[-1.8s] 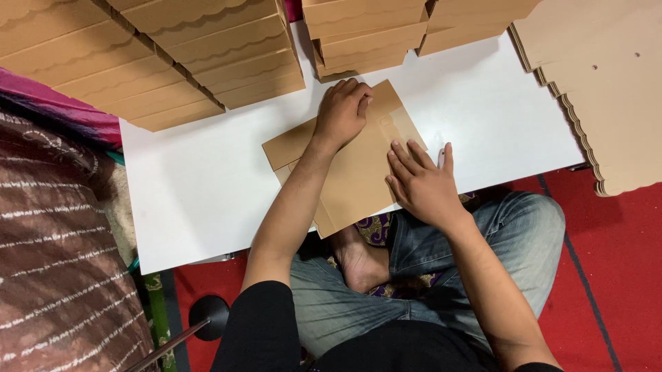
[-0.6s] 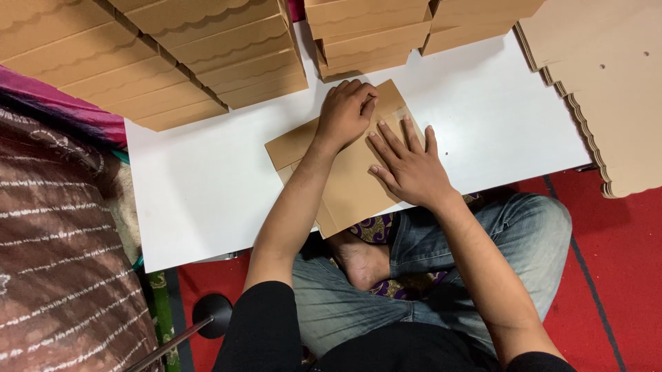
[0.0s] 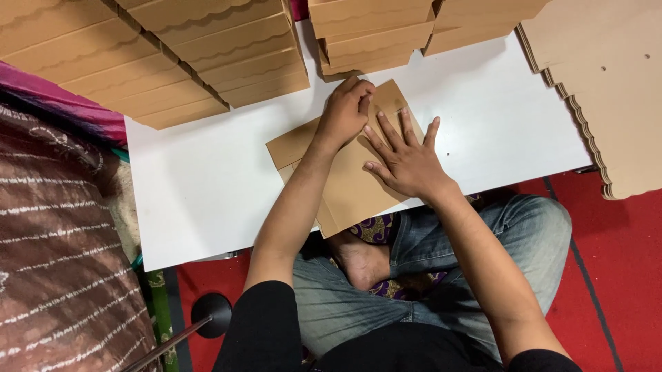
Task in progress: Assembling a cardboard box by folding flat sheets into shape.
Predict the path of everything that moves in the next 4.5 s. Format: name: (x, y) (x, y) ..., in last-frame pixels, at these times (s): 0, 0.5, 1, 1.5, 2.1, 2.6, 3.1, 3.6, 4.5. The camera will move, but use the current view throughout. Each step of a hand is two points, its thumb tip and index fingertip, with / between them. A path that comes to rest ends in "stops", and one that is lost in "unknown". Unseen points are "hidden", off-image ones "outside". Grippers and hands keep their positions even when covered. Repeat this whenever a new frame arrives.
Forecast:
left hand: (369, 97)/(374, 93) (366, 93)/(368, 89) (365, 92)/(367, 88) (356, 96)/(366, 86) (364, 91)/(365, 87) (366, 93)/(367, 89) (367, 93)/(367, 90) (367, 94)/(369, 90) (378, 97)/(376, 95)
right hand: (364, 162)/(364, 128) (378, 146)/(376, 124) (374, 129)/(378, 121) (379, 124)/(369, 103) (385, 148)/(378, 130) (402, 182)/(393, 166) (412, 208)/(409, 198) (417, 214)/(415, 206) (418, 217)/(411, 204)

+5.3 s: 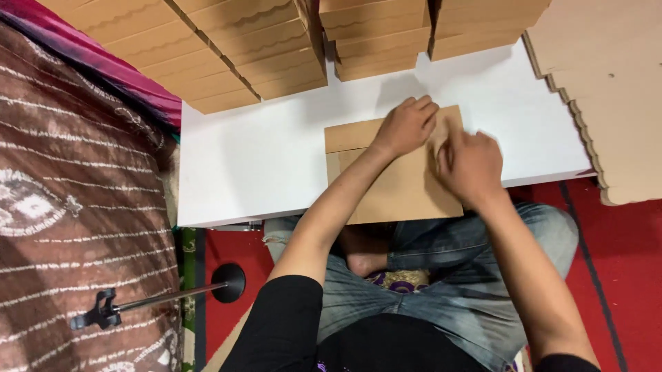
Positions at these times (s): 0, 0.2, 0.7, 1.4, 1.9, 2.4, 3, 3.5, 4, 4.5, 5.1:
flat folded brown cardboard box blank: (396, 167) (402, 174) (404, 173) (412, 170) (428, 176) (443, 166) (448, 165) (442, 165) (433, 163) (432, 158) (428, 157)
left hand: (436, 117)/(434, 115) (443, 124)/(445, 120) (391, 153)/(378, 131) (374, 155)/(366, 128) (385, 165)/(377, 138) (399, 154)/(392, 125) (388, 154)/(385, 128) (380, 208)/(376, 210) (369, 191)/(365, 189) (394, 171)/(391, 152) (406, 115)/(407, 95)
right hand: (446, 149)/(448, 118) (451, 118)/(457, 89) (455, 108)/(452, 98) (390, 117)/(384, 109) (396, 118)/(393, 114) (425, 100)/(420, 94) (425, 102)/(420, 95) (426, 102)/(432, 106) (418, 100)/(415, 99) (408, 109)/(407, 100) (413, 108)/(413, 89)

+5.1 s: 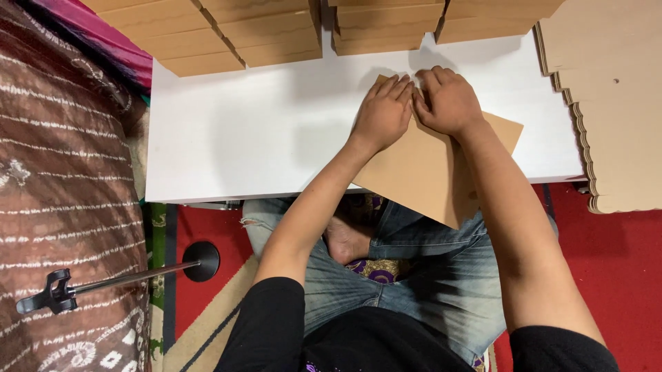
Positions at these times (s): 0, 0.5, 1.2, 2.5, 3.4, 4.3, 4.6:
left hand: (409, 104)/(411, 81) (409, 109)/(406, 98) (397, 165)/(391, 141) (387, 190)/(382, 170) (410, 129)/(407, 109) (413, 111)/(406, 102) (406, 111)/(399, 118)
right hand: (417, 96)/(419, 76) (419, 96)/(420, 83) (423, 93)/(418, 81) (425, 93)/(421, 82) (426, 88)/(425, 79) stops

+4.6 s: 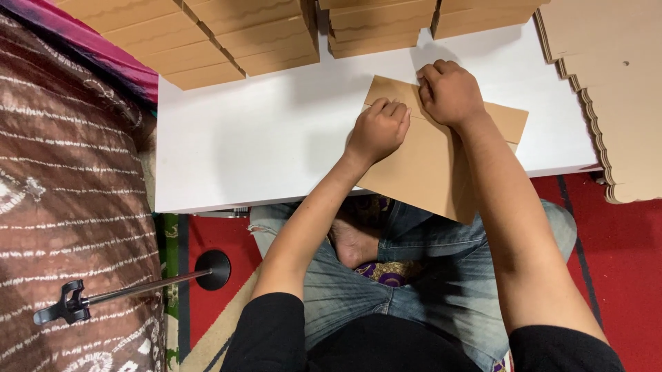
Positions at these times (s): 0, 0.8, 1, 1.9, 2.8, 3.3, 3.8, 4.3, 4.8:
left hand: (405, 110)/(398, 117) (401, 101)/(392, 113) (402, 102)/(399, 108) (365, 168)/(361, 145) (352, 157)/(348, 159) (345, 167)/(346, 158) (350, 159)/(344, 160) stops
right hand: (425, 85)/(423, 77) (420, 96)/(409, 79) (418, 96)/(423, 87) (427, 90)/(414, 77) (428, 88)/(418, 75) (429, 88)/(418, 75) (426, 92)/(411, 81) (422, 90)/(411, 79) (416, 95)/(410, 89)

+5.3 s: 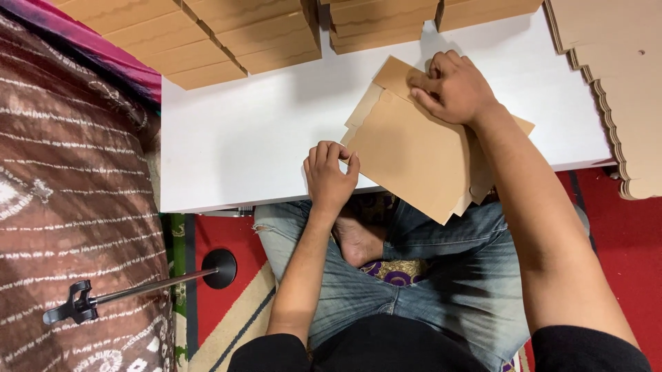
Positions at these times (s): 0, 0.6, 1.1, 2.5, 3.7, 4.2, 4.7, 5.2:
left hand: (353, 157)/(345, 161) (352, 157)/(344, 163) (352, 155)/(344, 162) (360, 153)/(344, 160) (377, 119)/(365, 123) (362, 139)/(355, 140) (348, 162)/(341, 161) (349, 164)/(332, 159)
right hand: (415, 93)/(413, 80) (414, 94)/(414, 86) (385, 99)/(410, 88) (382, 101)/(412, 89) (386, 101)/(412, 91) stops

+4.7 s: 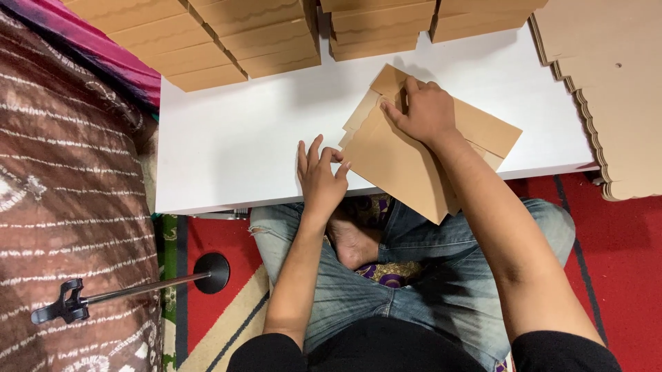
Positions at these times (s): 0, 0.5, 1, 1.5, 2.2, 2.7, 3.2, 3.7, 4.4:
left hand: (348, 164)/(340, 163) (349, 166)/(332, 161) (363, 141)/(349, 134) (375, 123)/(362, 115) (376, 116)/(367, 116) stops
right hand: (386, 105)/(410, 97) (386, 106)/(410, 98) (385, 106)/(409, 98) (384, 106)/(406, 100) (389, 103)/(405, 97) (393, 103)/(402, 95) (396, 98)/(406, 89) (403, 89)/(411, 85) (398, 93)/(405, 93)

